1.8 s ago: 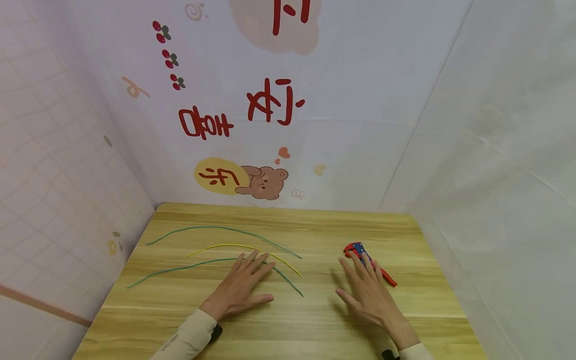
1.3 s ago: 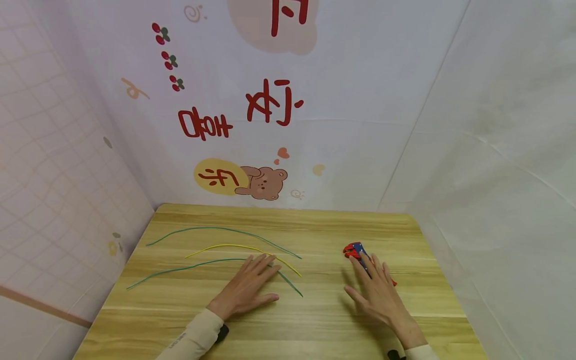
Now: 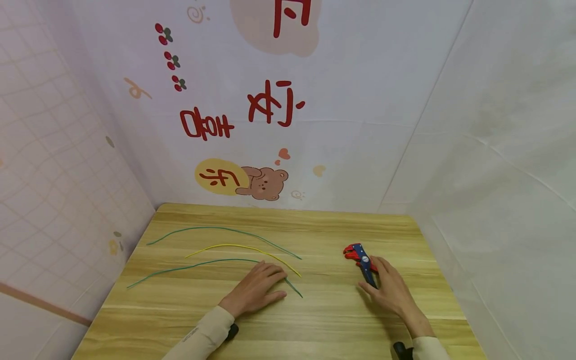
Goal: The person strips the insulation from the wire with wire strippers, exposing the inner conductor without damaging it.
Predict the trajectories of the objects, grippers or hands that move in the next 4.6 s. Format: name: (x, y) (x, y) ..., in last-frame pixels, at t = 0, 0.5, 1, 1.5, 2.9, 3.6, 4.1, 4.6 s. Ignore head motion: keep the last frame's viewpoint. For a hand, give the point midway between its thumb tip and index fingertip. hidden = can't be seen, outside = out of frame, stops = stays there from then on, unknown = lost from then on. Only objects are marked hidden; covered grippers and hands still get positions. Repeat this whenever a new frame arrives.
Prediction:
red and blue wire stripper: (364, 263) (364, 263) (364, 263) (363, 265) (362, 267) (352, 272) (344, 271) (341, 271)
long green wire: (216, 260) (216, 261) (216, 264) (215, 265) (218, 269) (213, 270) (207, 263) (204, 261)
left hand: (285, 287) (283, 287) (282, 291) (282, 291) (292, 279) (290, 268) (288, 258) (282, 249)
right hand: (367, 271) (367, 274) (368, 275) (368, 279) (357, 279) (344, 283) (334, 282) (329, 283)

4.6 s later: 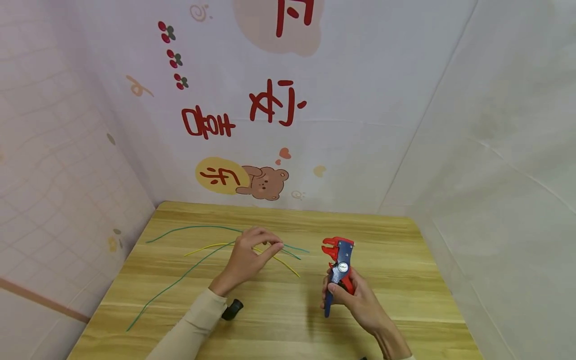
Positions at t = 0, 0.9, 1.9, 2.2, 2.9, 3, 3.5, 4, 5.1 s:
red and blue wire stripper: (340, 270) (334, 270) (328, 266) (325, 267) stops
right hand: (328, 282) (319, 285) (313, 282) (310, 282) (304, 282) stops

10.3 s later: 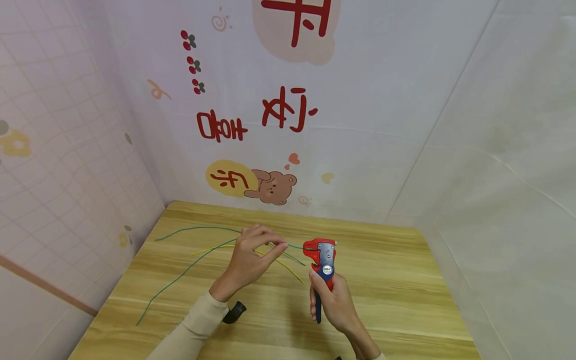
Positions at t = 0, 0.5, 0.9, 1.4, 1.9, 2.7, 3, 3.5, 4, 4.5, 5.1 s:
red and blue wire stripper: (326, 271) (328, 269) (328, 268) (327, 268) (327, 269) (329, 269) (335, 268) (338, 267) (340, 267) (342, 267) (346, 267)
long green wire: (209, 252) (210, 252) (209, 252) (208, 251) (208, 251) (208, 251) (205, 252) (205, 253) (204, 254) (204, 256) (202, 262)
right hand: (309, 285) (313, 284) (313, 284) (313, 284) (312, 284) (314, 282) (320, 280) (322, 279) (324, 279) (326, 280) (329, 280)

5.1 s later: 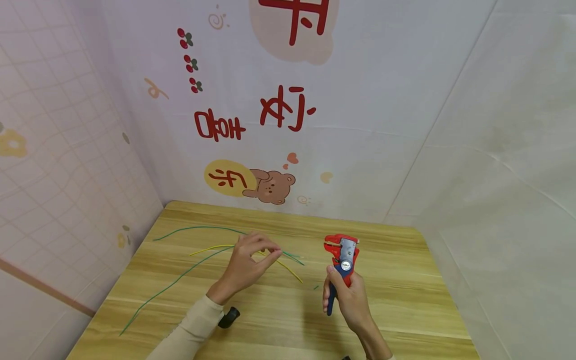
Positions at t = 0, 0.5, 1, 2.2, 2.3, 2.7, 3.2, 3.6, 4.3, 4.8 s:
red and blue wire stripper: (345, 267) (347, 267) (349, 267) (354, 269) stops
long green wire: (200, 262) (199, 266) (198, 272) (196, 281) (196, 281) (196, 283) (196, 285) (195, 290) stops
left hand: (280, 256) (282, 263) (281, 270) (282, 282) (282, 282) (282, 283) (281, 284) (280, 289) (280, 291) (280, 285)

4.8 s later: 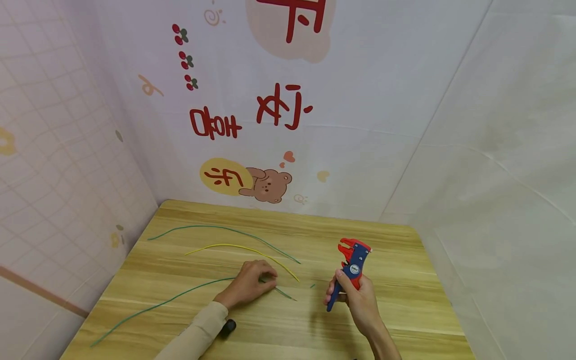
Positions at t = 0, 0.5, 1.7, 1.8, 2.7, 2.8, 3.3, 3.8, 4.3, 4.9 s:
yellow wire: (246, 247) (246, 247) (246, 247) (246, 247) (244, 249) (244, 249) (243, 251) (240, 259) (238, 258) (236, 254)
left hand: (276, 284) (279, 277) (282, 270) (282, 270) (282, 274) (282, 274) (282, 276) (282, 272) (281, 267) (281, 263)

